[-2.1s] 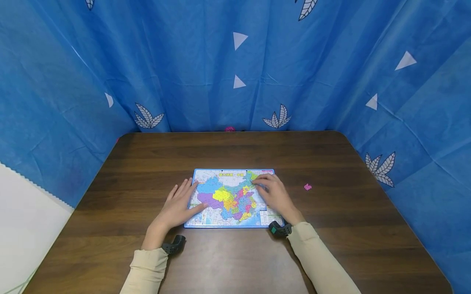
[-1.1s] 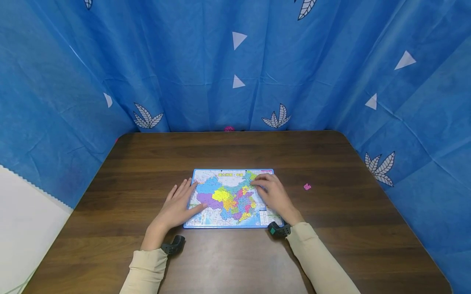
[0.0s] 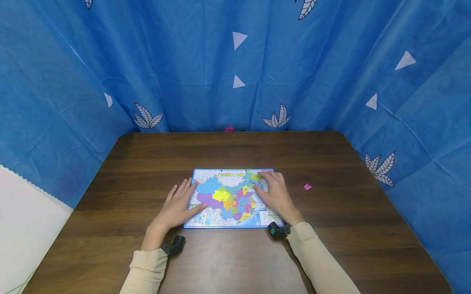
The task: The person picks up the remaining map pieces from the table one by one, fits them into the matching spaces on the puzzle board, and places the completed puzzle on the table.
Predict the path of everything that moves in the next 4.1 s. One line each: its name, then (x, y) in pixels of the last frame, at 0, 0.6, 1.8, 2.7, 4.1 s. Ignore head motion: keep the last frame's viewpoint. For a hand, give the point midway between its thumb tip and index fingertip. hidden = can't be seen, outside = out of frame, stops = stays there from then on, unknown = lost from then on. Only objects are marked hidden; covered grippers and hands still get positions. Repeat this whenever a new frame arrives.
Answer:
right hand: (255, 182) (254, 185) (268, 182) (292, 180) (295, 184)

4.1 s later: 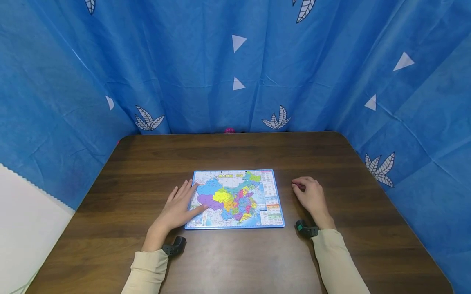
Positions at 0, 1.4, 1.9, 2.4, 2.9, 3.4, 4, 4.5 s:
pink map puzzle piece: hidden (290, 189) (289, 188) (288, 188) (288, 187) (283, 186) (279, 185) (279, 185)
right hand: (295, 185) (288, 186) (288, 187) (287, 188) (286, 188) (282, 188) (277, 187) (277, 187)

